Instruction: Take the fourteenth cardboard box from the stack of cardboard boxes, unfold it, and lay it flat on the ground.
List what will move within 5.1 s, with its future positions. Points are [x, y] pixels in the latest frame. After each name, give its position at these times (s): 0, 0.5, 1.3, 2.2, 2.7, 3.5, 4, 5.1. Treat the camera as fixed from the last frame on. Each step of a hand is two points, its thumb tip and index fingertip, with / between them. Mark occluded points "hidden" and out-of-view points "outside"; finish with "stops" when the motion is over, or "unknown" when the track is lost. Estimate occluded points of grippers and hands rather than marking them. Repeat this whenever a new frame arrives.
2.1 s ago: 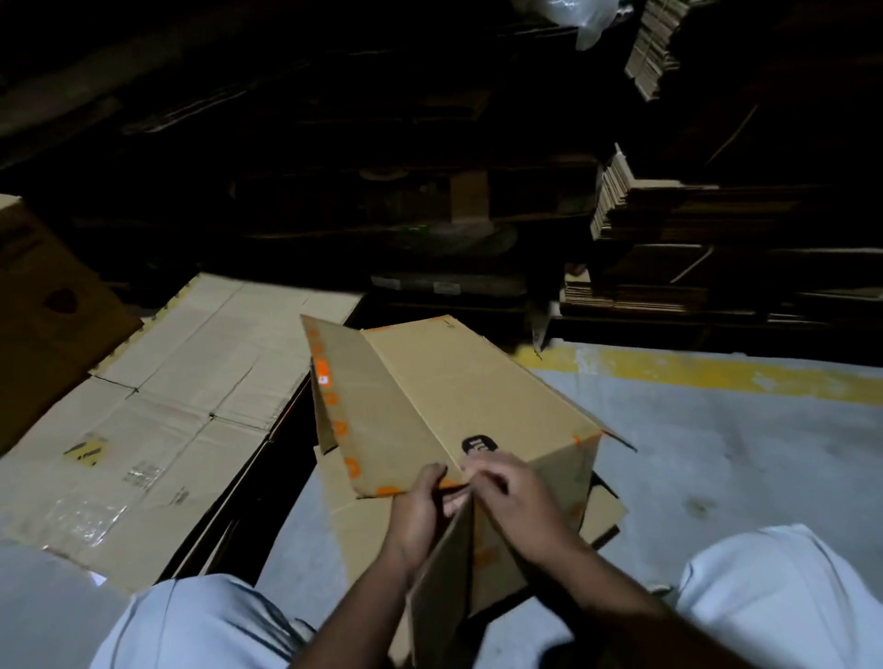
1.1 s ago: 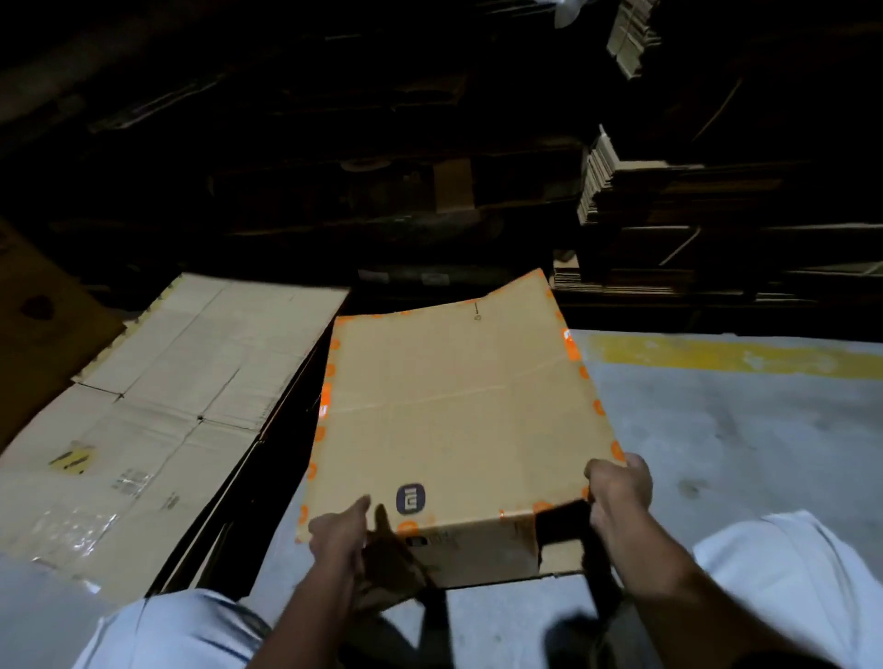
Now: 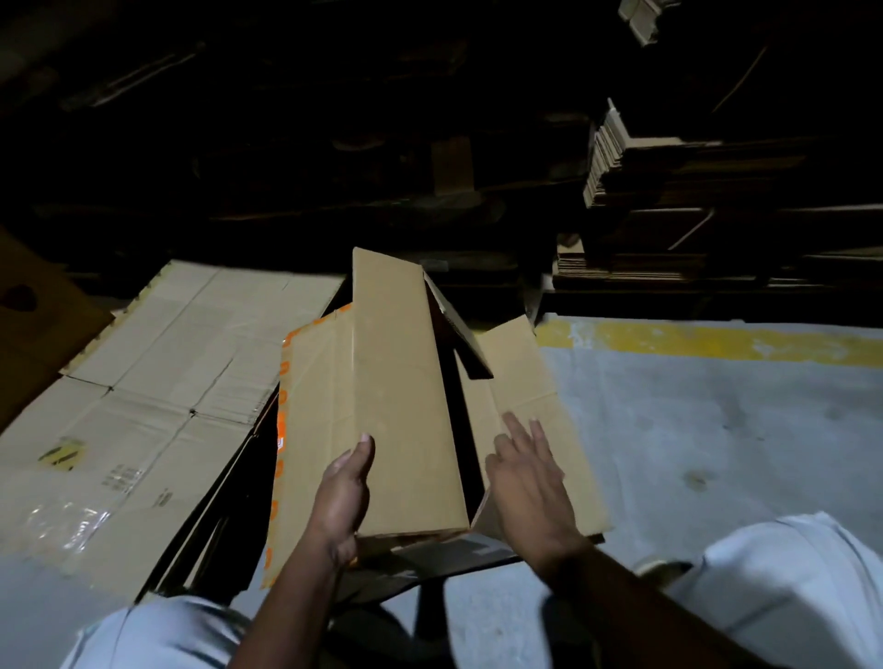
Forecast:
brown Mi cardboard box with orange tape: [421, 435] [422, 444] [462, 428] [462, 392] [475, 385] [471, 418] [434, 465] [458, 413]
left hand: [371, 431]/[381, 431] [377, 431]/[387, 427] [463, 415]/[370, 395] [396, 434]/[351, 390] [424, 459]/[397, 412] [435, 442]/[406, 416] [617, 527]/[604, 510] [356, 454]/[379, 447]
right hand: [510, 483]/[495, 465] [456, 527]/[489, 534] [433, 514]/[444, 455] [422, 286]/[435, 284] [411, 257]/[432, 220] [596, 379]/[599, 321] [528, 394]/[518, 348] [511, 465]/[513, 399]

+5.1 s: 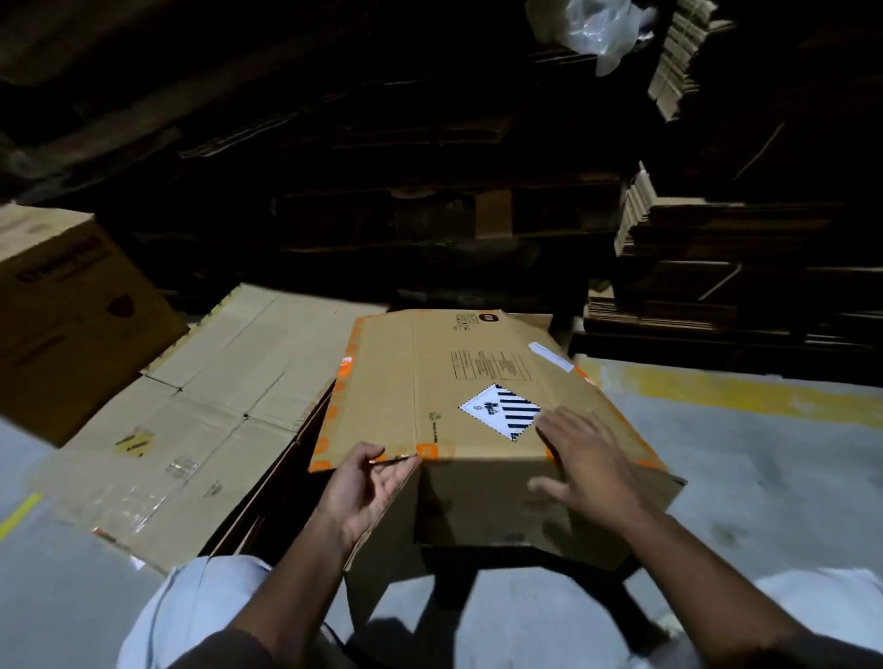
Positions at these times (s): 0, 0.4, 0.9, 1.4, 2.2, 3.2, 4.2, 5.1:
brown Mi cardboard box with orange tape: [483, 428] [481, 424] [496, 423] [519, 410] [440, 325] [188, 381] [188, 401] [200, 400]
left hand: [392, 452]/[411, 452] [383, 469]/[408, 473] [347, 407]/[304, 420] [416, 421]/[412, 409] [294, 320]/[287, 309] [48, 464]/[43, 440] [163, 516]/[134, 517] [174, 527]/[137, 534]
right hand: [528, 479]/[534, 421] [530, 500]/[517, 425] [576, 496]/[540, 457] [569, 449]/[544, 420] [567, 373]/[535, 318] [272, 465]/[252, 451] [238, 517]/[227, 490] [236, 452]/[232, 432]

